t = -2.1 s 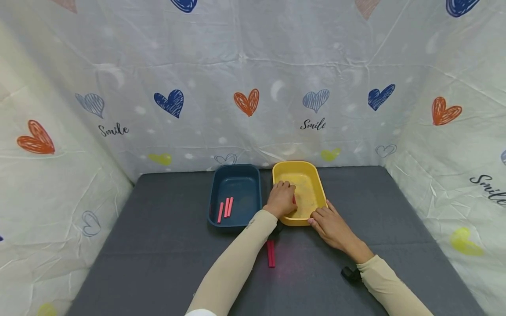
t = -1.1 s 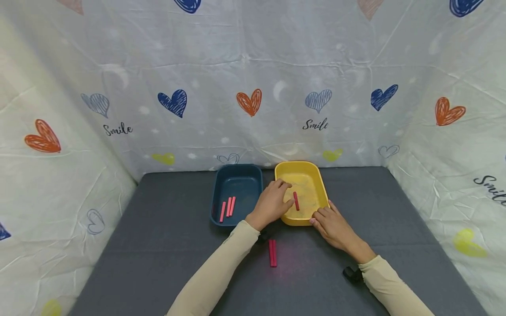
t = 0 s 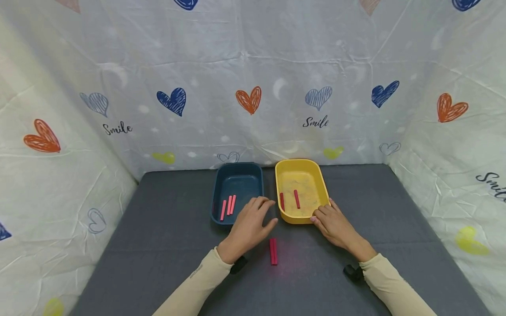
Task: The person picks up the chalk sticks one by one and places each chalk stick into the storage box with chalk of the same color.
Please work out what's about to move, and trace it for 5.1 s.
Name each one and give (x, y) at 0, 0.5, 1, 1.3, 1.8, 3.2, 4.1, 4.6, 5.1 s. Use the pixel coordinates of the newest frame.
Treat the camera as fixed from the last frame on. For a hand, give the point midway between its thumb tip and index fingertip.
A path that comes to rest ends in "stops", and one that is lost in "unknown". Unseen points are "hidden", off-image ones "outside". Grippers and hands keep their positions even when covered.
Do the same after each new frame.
dark pink chalk stick: (272, 251) (272, 251) (272, 251) (272, 251) (272, 251) (272, 252) (271, 249) (274, 241) (273, 231)
left hand: (261, 211) (258, 224) (260, 237) (260, 242) (259, 247) (258, 249) (258, 246) (260, 240) (260, 231)

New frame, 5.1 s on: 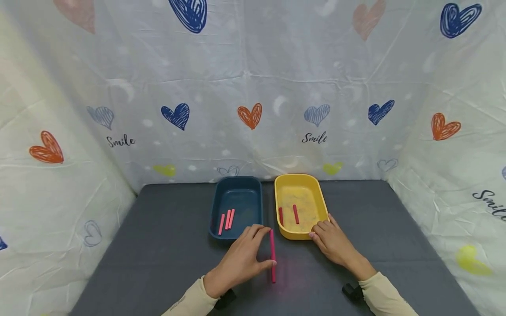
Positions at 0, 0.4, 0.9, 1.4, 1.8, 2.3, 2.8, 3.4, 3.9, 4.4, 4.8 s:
dark pink chalk stick: (273, 245) (274, 237) (279, 223) (285, 210) (293, 201) (298, 196) (300, 195) (302, 200) (302, 203) (302, 207) (301, 210)
left hand: (259, 244) (259, 235) (265, 222) (271, 210) (277, 202) (282, 196) (285, 194) (287, 199) (287, 203) (287, 208) (286, 210)

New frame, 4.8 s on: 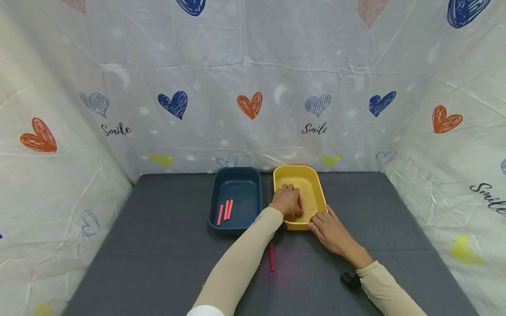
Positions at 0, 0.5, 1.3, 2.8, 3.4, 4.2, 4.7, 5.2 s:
dark pink chalk stick: (300, 202) (314, 204) stops
left hand: (284, 202) (285, 197) (285, 192) (267, 221) (262, 238) (260, 248) (259, 252) (258, 254)

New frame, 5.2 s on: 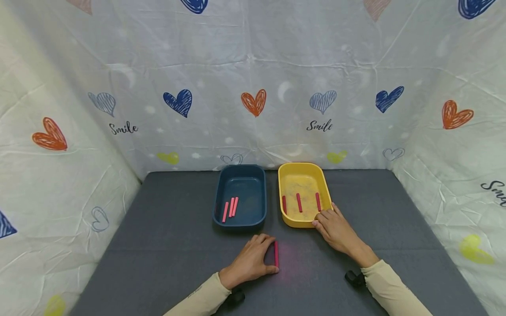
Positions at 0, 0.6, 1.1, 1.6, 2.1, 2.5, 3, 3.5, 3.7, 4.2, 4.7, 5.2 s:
dark pink chalk stick: (277, 255) (277, 255) (276, 253) (277, 249) (278, 241) (279, 232) (278, 219) (285, 207) (288, 202) (293, 191) (299, 189) (303, 188)
left hand: (262, 251) (262, 252) (262, 250) (263, 248) (264, 241) (264, 230) (264, 218) (269, 206) (272, 201) (277, 191) (283, 189) (288, 188)

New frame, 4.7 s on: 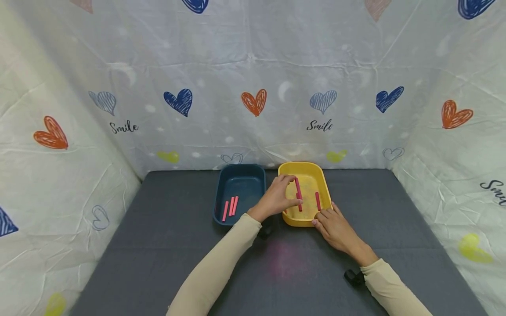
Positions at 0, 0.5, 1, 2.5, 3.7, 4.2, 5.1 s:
dark pink chalk stick: (299, 189) (303, 187) (309, 189) (308, 197) (315, 202) stops
left hand: (283, 188) (288, 187) (294, 187) (293, 197) (290, 193) (287, 194) (271, 201)

